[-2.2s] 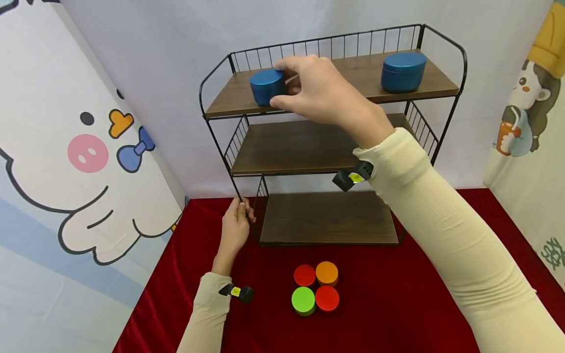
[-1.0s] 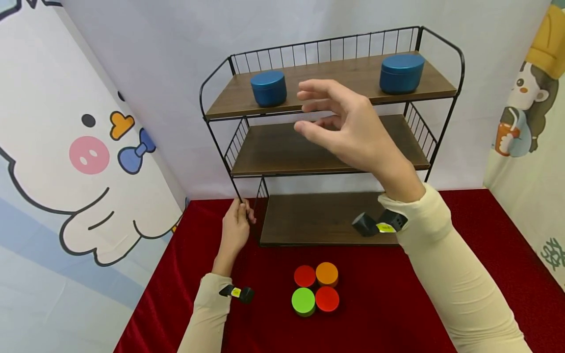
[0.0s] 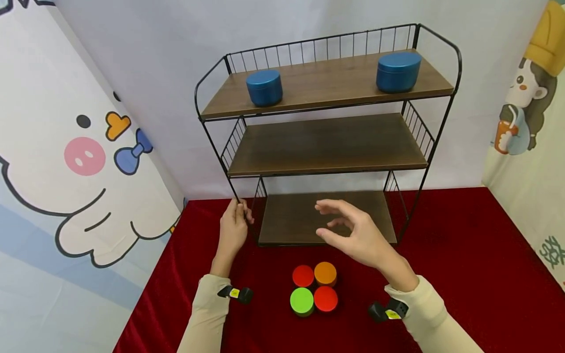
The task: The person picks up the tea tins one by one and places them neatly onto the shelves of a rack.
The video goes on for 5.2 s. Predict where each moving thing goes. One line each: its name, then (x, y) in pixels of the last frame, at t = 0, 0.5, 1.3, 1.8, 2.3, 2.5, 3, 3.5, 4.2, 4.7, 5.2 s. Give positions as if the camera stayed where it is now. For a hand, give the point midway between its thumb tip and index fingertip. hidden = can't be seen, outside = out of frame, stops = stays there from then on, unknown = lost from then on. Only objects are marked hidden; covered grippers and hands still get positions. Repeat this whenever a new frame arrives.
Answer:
round orange tea tin: (325, 274) (325, 274) (325, 274) (325, 274) (325, 274) (325, 274) (325, 274) (327, 273) (333, 271) (336, 265) (343, 252)
right hand: (312, 217) (320, 246) (326, 261) (324, 264) (321, 265) (320, 266) (320, 267) (321, 267) (327, 263) (330, 260) (336, 247)

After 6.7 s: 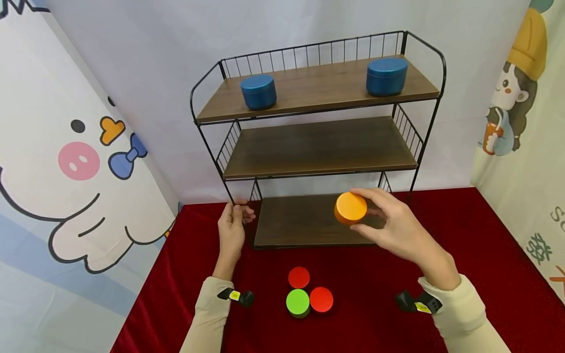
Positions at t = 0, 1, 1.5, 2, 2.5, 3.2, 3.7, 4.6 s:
round orange tea tin: (350, 209) (368, 168) (369, 157) (371, 149) (375, 147) (377, 150) stops
right hand: (344, 209) (360, 172) (362, 162) (363, 154) (367, 152) (370, 154) (371, 154) (380, 156)

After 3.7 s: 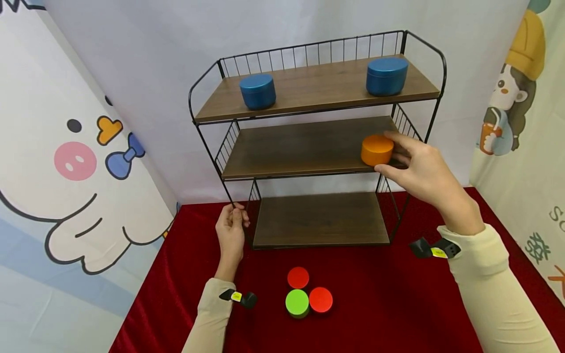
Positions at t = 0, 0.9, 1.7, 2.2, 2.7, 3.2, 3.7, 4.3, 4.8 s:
right hand: (370, 154) (380, 156) (361, 218) (340, 250) (331, 270) (325, 281) (318, 285) (317, 289) (317, 292)

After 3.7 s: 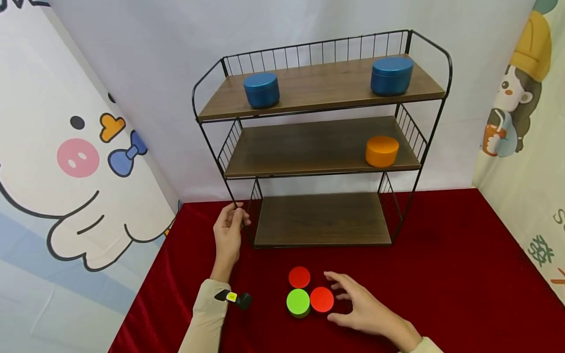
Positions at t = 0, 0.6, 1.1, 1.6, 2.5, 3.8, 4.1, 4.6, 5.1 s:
round red tea tin: (321, 301) (321, 301) (322, 301) (322, 301) (326, 297) (322, 287) (320, 284) (316, 278) (312, 271)
right hand: (319, 285) (318, 289) (318, 292) (318, 292) (321, 289) (317, 278) (316, 276) (312, 271) (309, 265)

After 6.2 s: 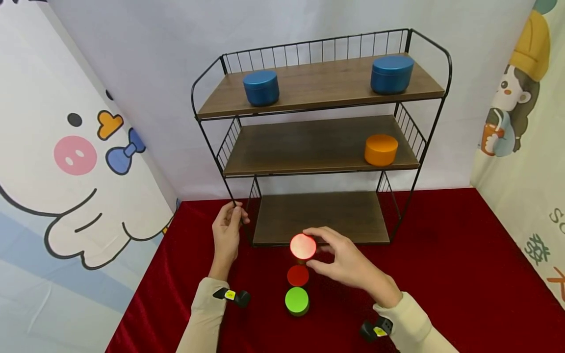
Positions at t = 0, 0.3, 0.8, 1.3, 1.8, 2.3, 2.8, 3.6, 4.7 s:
round red tea tin: (303, 248) (301, 238) (297, 226) (296, 210) (293, 194) (291, 184) (287, 170) (277, 159) (273, 155)
right hand: (300, 244) (298, 236) (296, 224) (295, 210) (293, 195) (290, 184) (287, 172) (278, 161) (274, 157)

